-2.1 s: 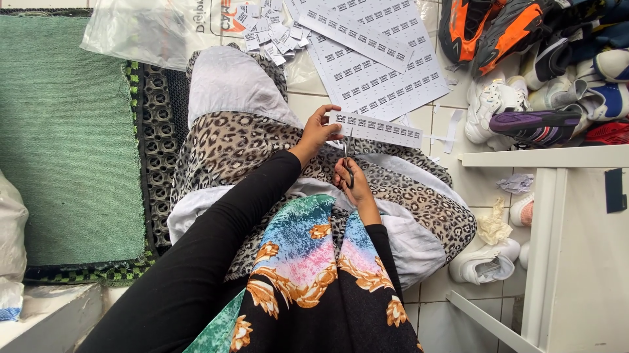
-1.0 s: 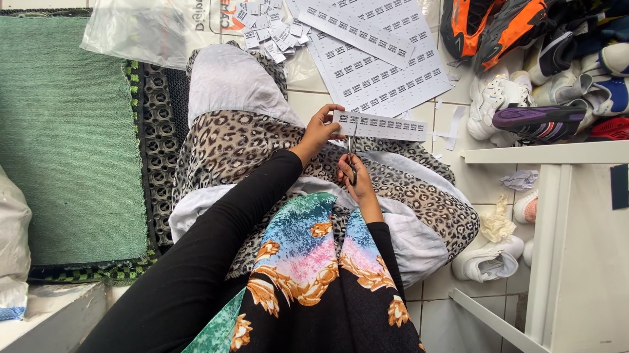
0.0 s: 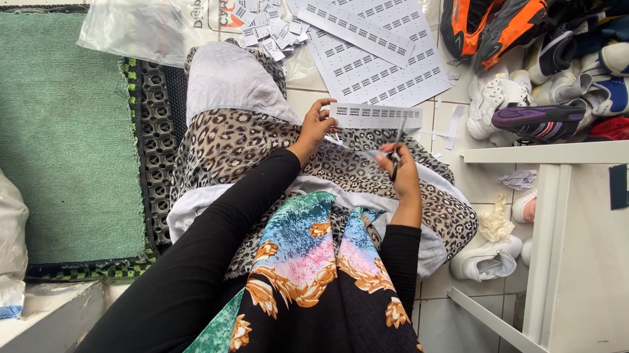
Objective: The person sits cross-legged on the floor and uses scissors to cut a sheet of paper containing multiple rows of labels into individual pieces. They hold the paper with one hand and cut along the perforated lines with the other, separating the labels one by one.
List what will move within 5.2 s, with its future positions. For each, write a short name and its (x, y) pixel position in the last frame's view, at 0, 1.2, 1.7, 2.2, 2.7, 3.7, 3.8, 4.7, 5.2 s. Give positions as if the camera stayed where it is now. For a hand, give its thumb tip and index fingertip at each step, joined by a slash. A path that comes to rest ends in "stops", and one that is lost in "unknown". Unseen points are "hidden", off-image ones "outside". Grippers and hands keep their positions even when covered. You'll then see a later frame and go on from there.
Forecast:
black-handled scissors: (396, 152) (388, 151) (353, 170) (351, 167) (352, 166) (353, 153) stops
paper strip of printed labels: (375, 117) (382, 132) (380, 129) (379, 128) (379, 128) (382, 133) stops
left hand: (335, 122)/(335, 100) (346, 130)/(347, 116) (343, 128)/(345, 114) (343, 126)/(344, 114) (341, 119)/(344, 113) (348, 139)/(347, 123) stops
right hand: (375, 158)/(385, 152) (364, 157)/(381, 155) (342, 176)/(344, 177) (342, 171)/(338, 168) (343, 170)/(340, 168) (345, 157)/(342, 154) stops

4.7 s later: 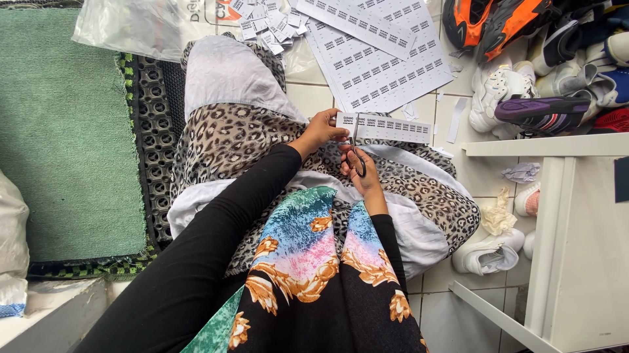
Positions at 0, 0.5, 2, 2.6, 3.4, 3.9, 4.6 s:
black-handled scissors: (355, 147) (355, 148) (443, 124) (434, 133) (352, 163) (350, 159) (354, 152)
paper strip of printed labels: (383, 127) (384, 128) (395, 86) (365, 124) (367, 106) (376, 123) (381, 131)
left hand: (349, 133)/(348, 119) (349, 134)/(348, 119) (385, 70)/(376, 62) (333, 108)/(329, 93) (341, 114)/(335, 105) (346, 125)/(341, 116) (349, 137)/(346, 123)
right hand: (348, 150)/(343, 147) (348, 151)/(343, 147) (413, 126)/(430, 117) (410, 140)/(423, 129) (340, 172)/(343, 169) (338, 164)/(340, 162) (347, 157)/(342, 154)

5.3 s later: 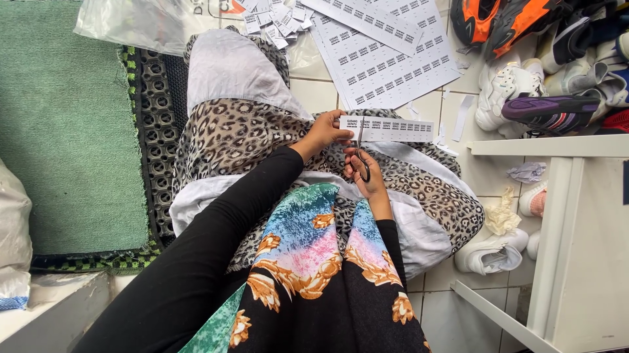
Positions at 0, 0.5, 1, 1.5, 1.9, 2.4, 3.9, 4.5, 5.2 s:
left hand: (353, 135)/(350, 120) (352, 134)/(350, 120) (353, 134)/(350, 120) (353, 134)/(350, 120) (352, 134)/(350, 119) (353, 134)/(351, 120) (353, 131)/(350, 127) (353, 134)/(352, 128) (355, 140)/(353, 134)

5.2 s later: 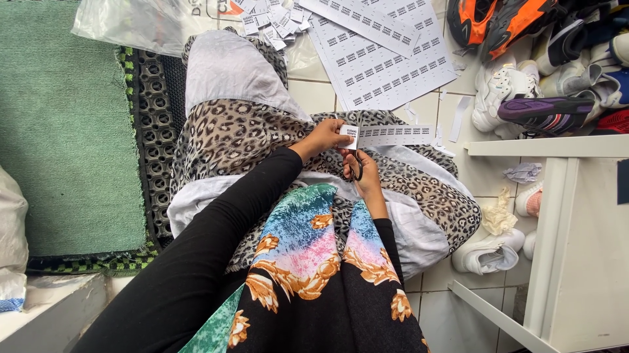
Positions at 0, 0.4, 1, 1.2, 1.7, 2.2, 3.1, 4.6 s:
black-handled scissors: (357, 150) (362, 148) (364, 149) (368, 149) (375, 151) (373, 151) (362, 158) (357, 148)
paper strip of printed labels: (393, 135) (393, 135) (393, 135) (393, 135) (392, 134) (394, 134) (392, 121) (382, 127)
small single paper label: (349, 136) (344, 122) hidden hidden hidden hidden hidden hidden
left hand: (353, 141)/(351, 135) (344, 123)/(343, 118) (315, 60)/(265, 46) (348, 125)/(339, 97) (342, 139)/(343, 126) (346, 134)/(348, 126) (352, 110)/(349, 107) (352, 132)/(346, 122)
right hand: (346, 151)/(344, 153) (350, 150)/(349, 152) (351, 153)/(350, 152) (353, 150)/(354, 151) (359, 149)/(361, 152) (357, 151)/(359, 152) (344, 162)/(348, 155) (350, 154)/(343, 148)

